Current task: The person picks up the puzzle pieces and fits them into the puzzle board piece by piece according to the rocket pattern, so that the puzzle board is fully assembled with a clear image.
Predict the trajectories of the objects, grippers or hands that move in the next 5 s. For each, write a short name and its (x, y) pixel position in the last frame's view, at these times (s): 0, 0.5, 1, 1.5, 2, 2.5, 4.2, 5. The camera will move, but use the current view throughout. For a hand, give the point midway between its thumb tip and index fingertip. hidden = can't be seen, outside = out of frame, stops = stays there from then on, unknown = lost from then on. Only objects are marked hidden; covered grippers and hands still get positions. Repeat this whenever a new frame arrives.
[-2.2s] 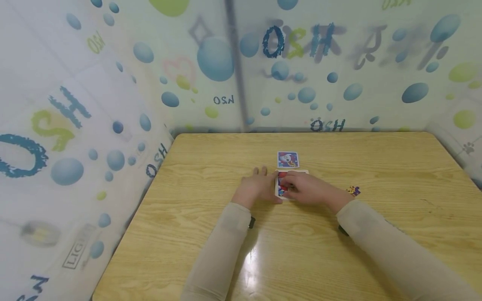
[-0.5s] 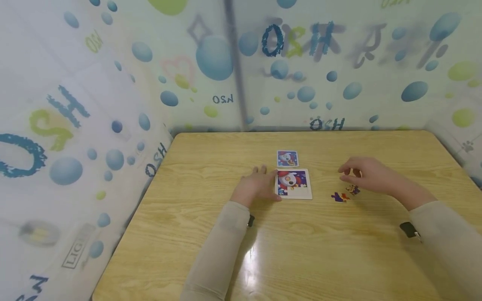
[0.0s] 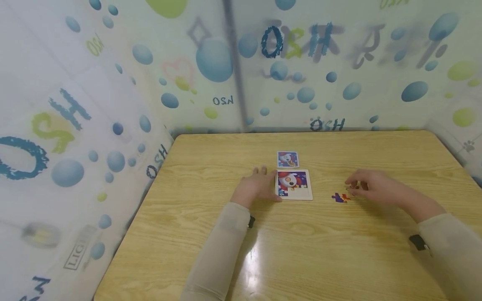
purple and red puzzle piece: (341, 198) (340, 198) (340, 198) (340, 200) (330, 196) (313, 188) (292, 190) (292, 191)
right hand: (343, 190) (339, 200) (338, 201) (338, 203) (328, 200) (311, 192) (291, 191) (291, 191)

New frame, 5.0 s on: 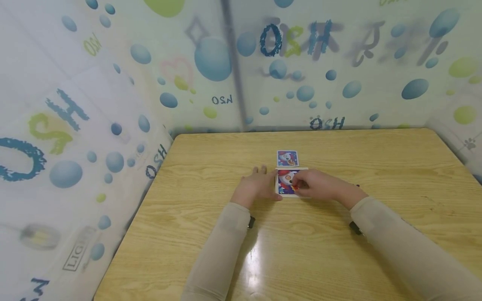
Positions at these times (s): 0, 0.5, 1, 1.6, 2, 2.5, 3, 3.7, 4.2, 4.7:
purple and yellow puzzle piece: hidden hidden hidden (354, 191) (354, 191) (354, 188) (354, 189) (355, 188) (343, 187) (310, 187)
right hand: (291, 190) (291, 191) (290, 191) (309, 175) (333, 178) (346, 190) (347, 191) (350, 191) (336, 190) (305, 189)

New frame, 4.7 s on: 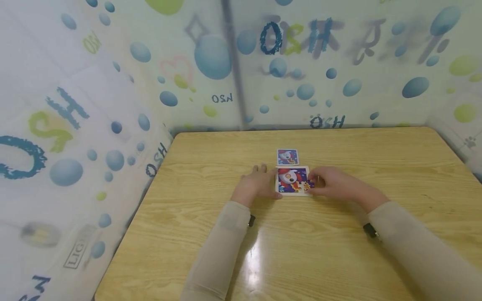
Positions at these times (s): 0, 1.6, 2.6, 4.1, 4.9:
purple and yellow puzzle piece: (310, 186) (303, 185) stops

